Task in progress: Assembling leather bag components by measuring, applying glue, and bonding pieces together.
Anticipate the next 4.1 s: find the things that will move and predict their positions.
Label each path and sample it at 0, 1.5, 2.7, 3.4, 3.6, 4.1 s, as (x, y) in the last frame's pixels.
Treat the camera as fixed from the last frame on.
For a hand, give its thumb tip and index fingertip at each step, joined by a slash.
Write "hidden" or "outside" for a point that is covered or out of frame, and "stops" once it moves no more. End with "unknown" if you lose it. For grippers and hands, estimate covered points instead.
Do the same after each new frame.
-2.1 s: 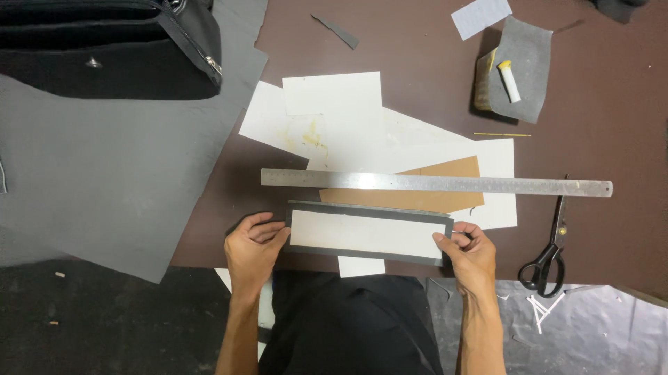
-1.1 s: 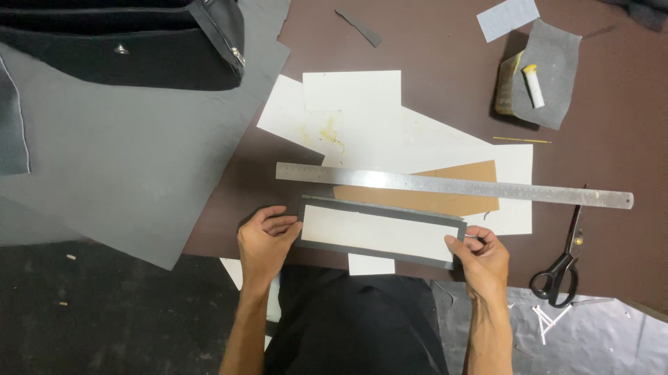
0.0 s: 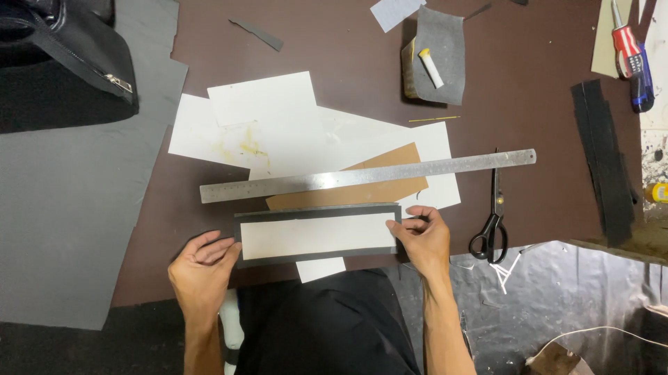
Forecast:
left hand: (239, 244)/(223, 234) (237, 237)/(243, 230) (239, 227)/(254, 209) (265, 227)/(281, 211) (279, 220)/(290, 210) (313, 210)/(325, 204)

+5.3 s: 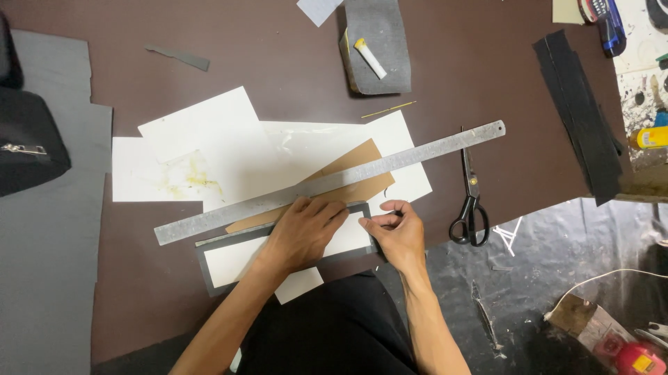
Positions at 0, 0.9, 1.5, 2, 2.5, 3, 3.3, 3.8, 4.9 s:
dark leather panel with white backing: (273, 252) (269, 253) (275, 253) (283, 254) (273, 256) (286, 254) (290, 253) (280, 266) (262, 318)
left hand: (324, 224)/(345, 214) (333, 222)/(348, 208) (340, 220)/(351, 205) (348, 238)/(354, 216) (319, 257)/(309, 228) (231, 282)/(223, 258) (242, 263)/(223, 239) (234, 257)/(237, 252) (233, 304)/(208, 240)
right hand: (360, 222)/(381, 210) (365, 222)/(385, 214) (363, 221)/(384, 213) (369, 219)/(363, 212) (355, 226)/(345, 215) (355, 230)/(347, 219) (353, 228)/(368, 205) (298, 251)/(290, 216) (227, 253)/(232, 247)

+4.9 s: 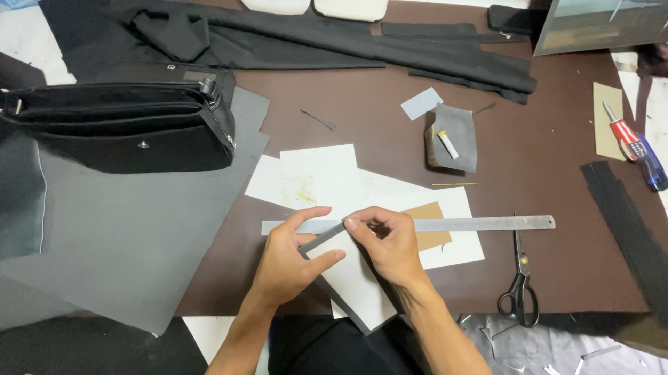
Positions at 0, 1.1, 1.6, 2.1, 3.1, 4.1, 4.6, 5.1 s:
dark leather panel with white backing: (352, 276) (330, 240) (344, 258) (348, 262) (330, 284) (349, 212) (351, 226) (370, 228)
left hand: (338, 256)/(332, 211) (327, 236)/(329, 219) (338, 254)/(343, 232) (351, 228)/(357, 218) (351, 212)/(357, 222) (339, 238)/(331, 257) (324, 250)/(310, 265) (330, 249)/(318, 264)
right hand: (345, 220)/(345, 221) (352, 249)/(358, 256) (392, 179)/(381, 194) (373, 214)/(367, 223) (368, 214)/(360, 223) (366, 249)/(360, 245) (345, 249)/(345, 224) (349, 245)/(357, 251)

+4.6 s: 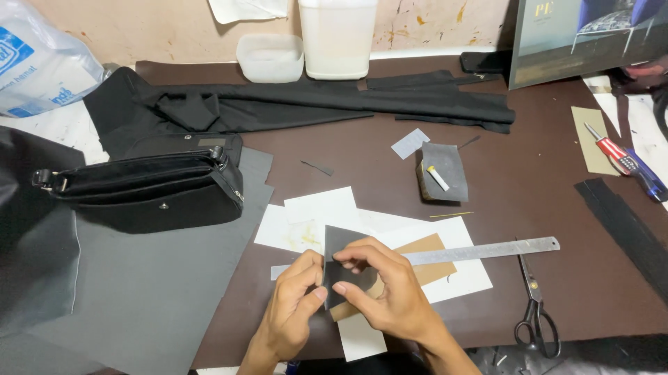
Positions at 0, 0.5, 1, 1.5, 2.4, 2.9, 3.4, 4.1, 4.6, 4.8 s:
dark leather panel with white backing: (342, 260) (359, 261) (349, 253) (340, 264) (271, 242) (159, 272) (282, 252) (321, 268) (317, 267) (316, 265)
narrow leather strip with pale gray backing: hidden hidden (366, 276) (359, 281) (414, 273) (554, 288) (517, 243) (442, 247) (444, 260) (444, 260)
left hand: (321, 286)/(310, 301) (324, 284)/(316, 299) (305, 250)/(289, 274) (307, 258)/(290, 284) (179, 254)/(201, 254) (44, 300)/(73, 269) (305, 327)/(302, 331) (335, 347)/(328, 314) (325, 337)/(322, 325) (322, 330)/(314, 320)
right hand: (337, 282)/(336, 259) (340, 278)/(348, 283) (358, 297)/(343, 307) (352, 296)/(354, 312) (488, 288)/(498, 284) (595, 269)/(616, 268) (535, 274)/(552, 300) (422, 304)/(425, 289) (342, 312)/(346, 293) (341, 307)/(345, 277)

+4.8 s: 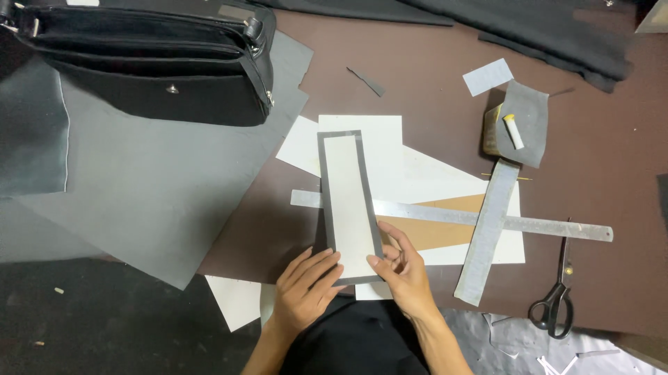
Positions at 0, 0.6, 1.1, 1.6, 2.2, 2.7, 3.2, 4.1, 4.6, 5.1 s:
dark leather panel with white backing: (350, 206) (377, 188) (385, 189) (387, 188) (365, 198) (381, 243) (365, 237) (359, 233) (362, 227) (362, 227)
left hand: (345, 277)/(340, 267) (323, 243)/(325, 215) (358, 245)/(352, 224) (370, 238)/(359, 226) (367, 219)/(366, 207) (362, 238)/(367, 239) (264, 211)/(275, 184) (298, 227)/(281, 208) (353, 270)/(345, 230) (364, 271)/(360, 245)
right hand: (370, 257)/(378, 224) (392, 276)/(407, 233) (397, 274)/(406, 241) (389, 278)/(393, 272) (381, 281)/(410, 292) (460, 267)/(416, 241) (437, 271)/(434, 260) (440, 238)/(464, 223) (412, 263)/(416, 236) (431, 263)/(426, 246)

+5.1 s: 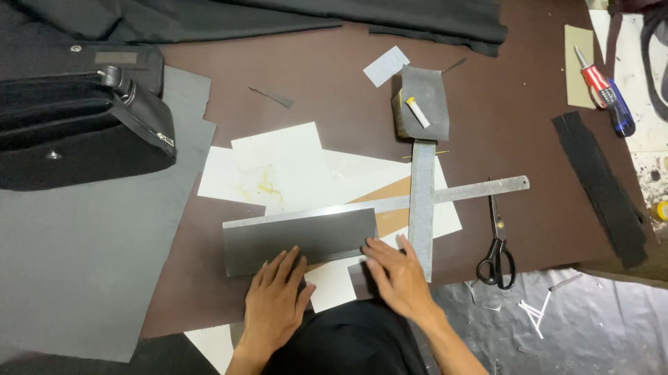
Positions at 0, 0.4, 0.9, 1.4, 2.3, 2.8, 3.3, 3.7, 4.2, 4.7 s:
dark leather panel with white backing: (301, 242) (301, 242) (301, 242) (301, 242) (301, 242) (301, 242) (301, 242) (298, 245) (232, 268) (278, 249)
white glue applicator with yellow tip: (417, 111) (419, 109) (418, 107) (430, 111) (497, 111) (435, 104) (442, 105) (446, 124) (418, 180) (339, 174)
gray glue tub cover sheet: (425, 103) (425, 103) (425, 103) (424, 94) (468, 101) (468, 111) stops
left hand: (313, 284)/(304, 259) (312, 250)/(300, 240) (408, 148)/(384, 79) (409, 138)/(388, 73) (400, 140)/(399, 85) (291, 196)/(282, 174) (257, 260)/(207, 250) (252, 261)/(228, 254) (208, 198)/(172, 175) (280, 200)/(267, 177)
right hand: (373, 258)/(366, 242) (425, 115)/(436, 106) (421, 113)/(430, 104) (417, 137)/(424, 111) (483, 117)/(500, 100) (430, 109)/(435, 98) (438, 106)/(441, 110) (439, 128)/(446, 133) (421, 178)/(420, 166) (342, 172)/(344, 164)

